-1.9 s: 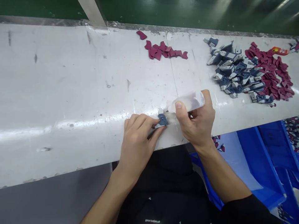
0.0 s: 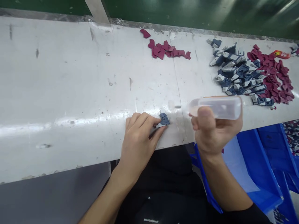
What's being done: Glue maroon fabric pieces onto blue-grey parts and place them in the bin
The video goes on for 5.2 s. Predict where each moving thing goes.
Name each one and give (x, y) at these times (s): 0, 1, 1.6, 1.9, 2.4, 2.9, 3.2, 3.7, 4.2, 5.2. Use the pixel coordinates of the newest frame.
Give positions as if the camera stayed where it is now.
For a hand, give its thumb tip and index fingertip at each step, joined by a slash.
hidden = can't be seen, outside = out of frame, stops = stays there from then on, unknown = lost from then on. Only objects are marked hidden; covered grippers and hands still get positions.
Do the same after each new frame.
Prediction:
translucent glue bottle: (216, 108) hidden (206, 86) stops
blue-grey plastic part: (164, 119) (161, 120) (161, 122) (162, 123) (162, 123) (162, 123) (163, 122) (166, 127) (173, 132) (174, 137)
maroon fabric piece: hidden hidden (163, 85) (169, 124) (165, 124) (163, 123) (164, 124) (168, 125) (175, 133) (174, 137)
left hand: (164, 125)/(161, 126) (159, 126)/(159, 125) (158, 128)/(159, 128) (160, 129)/(159, 129) (160, 128)/(160, 129) (161, 129)/(161, 130) (161, 128)/(162, 129) (162, 136)/(165, 129) (172, 138)/(170, 136) (172, 138)/(169, 138)
right hand: (197, 105)/(206, 108) (173, 70)/(167, 62) (163, 83)/(160, 85) (168, 121)/(169, 116) (160, 122)/(168, 120) (156, 122)/(168, 119) (158, 121)/(166, 115) (157, 130)/(171, 137) (164, 138)/(178, 145) (185, 136)/(180, 146)

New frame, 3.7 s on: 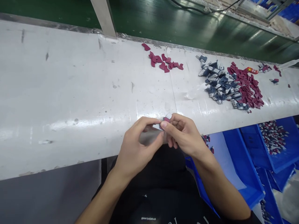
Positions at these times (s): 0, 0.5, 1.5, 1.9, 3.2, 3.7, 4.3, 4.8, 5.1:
blue-grey plastic part: (164, 123) (170, 127) (170, 131) (169, 131) (173, 136) (171, 137) (173, 136) stops
maroon fabric piece: (166, 121) (171, 127) (171, 131) (170, 131) (174, 138) stops
left hand: (161, 131)/(163, 125) (169, 132)/(167, 130) (169, 132)/(166, 132) (168, 133)/(168, 131) (174, 138)/(173, 142) (173, 135)/(172, 140) (176, 134)/(173, 141) (175, 136)/(173, 142) (175, 137)/(174, 143)
right hand: (157, 124)/(168, 132) (163, 130)/(174, 138) (179, 129)/(176, 139) (166, 143)/(174, 138) (173, 140)/(182, 150) (185, 126)/(177, 144) (182, 127)/(179, 138) (178, 132)/(177, 138) (171, 142)/(179, 140)

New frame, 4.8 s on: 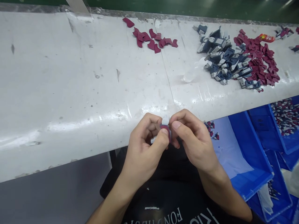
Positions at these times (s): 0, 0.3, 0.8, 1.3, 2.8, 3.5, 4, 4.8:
blue-grey plastic part: (165, 128) (165, 126) (165, 127) (168, 131) (177, 136) (174, 134) (181, 136) (221, 128)
maroon fabric piece: (165, 129) (165, 128) (166, 129) (168, 132) hidden (175, 134) (182, 138) (221, 128)
left hand: (168, 127)/(166, 134) (168, 127)/(167, 135) (166, 126)/(164, 132) (166, 125)/(165, 133) (183, 143)/(181, 152) (175, 138)/(171, 148) (179, 137)/(174, 150) (172, 108)/(165, 106)
right hand: (170, 121)/(171, 129) (162, 134)/(171, 131) (178, 114)/(172, 127) (166, 134)/(174, 138) (174, 132)/(184, 145) (173, 143)/(181, 149) (181, 146)/(187, 151) (222, 122)/(221, 124)

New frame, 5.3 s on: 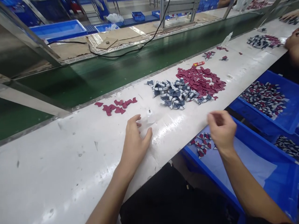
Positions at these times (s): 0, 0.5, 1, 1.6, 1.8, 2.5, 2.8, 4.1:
translucent glue bottle: (146, 123) (127, 145) (101, 185) (135, 157) (153, 138) (151, 141) (148, 143) (147, 138)
blue-grey plastic part: hidden (164, 109) (156, 120) (116, 154) (116, 154) (125, 162) stops
left hand: (149, 127)/(141, 116) (134, 142)/(129, 140) (111, 182)/(106, 185) (142, 163)/(127, 154) (142, 153)/(125, 151) (141, 158)/(135, 159) stops
right hand: (206, 114)/(206, 114) (164, 109)/(160, 109) (156, 121)/(154, 122) (131, 165)/(129, 154) (145, 142)/(149, 136) (137, 143)/(150, 145) (136, 147)/(148, 147) (135, 143)/(148, 144)

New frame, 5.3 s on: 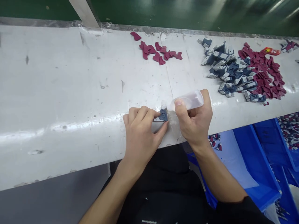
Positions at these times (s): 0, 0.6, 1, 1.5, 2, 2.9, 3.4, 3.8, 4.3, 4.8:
translucent glue bottle: (189, 101) (188, 107) (192, 101) (192, 106) (204, 78) hidden hidden hidden (201, 89) (201, 89)
blue-grey plastic part: (163, 115) (163, 115) (163, 116) (162, 116) (159, 115) (150, 118) (150, 123) (149, 125) (152, 126) (152, 125)
maroon fabric piece: hidden hidden hidden hidden hidden (161, 59) (167, 86) (172, 111) (169, 116) (159, 122)
left hand: (164, 121)/(160, 121) (164, 121)/(161, 121) (163, 121)/(160, 121) (164, 121)/(161, 121) (160, 120)/(158, 119) (155, 119)/(151, 120) (156, 123)/(152, 124) (156, 126)/(151, 126) (159, 125)/(153, 126) (160, 125)/(154, 128)
right hand: (175, 98)/(189, 107) (174, 104)/(189, 113) (179, 97)/(194, 108) (179, 103)/(194, 114) (193, 86)/(201, 72) (158, 60)/(158, 61) (161, 93)/(164, 93) (170, 105)/(173, 107) (162, 116)/(167, 116) (150, 119)/(160, 119)

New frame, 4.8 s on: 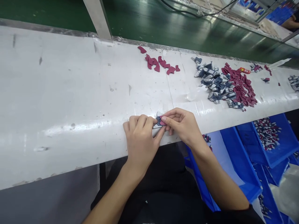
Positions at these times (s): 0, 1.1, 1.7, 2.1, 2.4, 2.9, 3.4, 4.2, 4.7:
blue-grey plastic part: (159, 121) (164, 127) (170, 135) (173, 139) (173, 138) (174, 138) (177, 142) (182, 148) (185, 149)
maroon fabric piece: (163, 121) (167, 125) (175, 135) (174, 145) (174, 143) (177, 138) (179, 142) (184, 156) (184, 154)
left hand: (162, 124)/(157, 127) (166, 134)/(165, 125) (173, 140)/(171, 135) (172, 142)/(172, 139) (173, 141)/(173, 140) (175, 142)/(173, 140) (179, 144)/(174, 154) (184, 151)/(181, 159) (188, 153)/(183, 165)
right hand: (156, 117)/(162, 119) (160, 129)/(168, 134) (169, 139)/(168, 144) (173, 137)/(175, 150) (171, 139)/(173, 150) (170, 143)/(173, 149) (177, 145)/(181, 158) (180, 141)/(187, 158) (186, 146)/(189, 158)

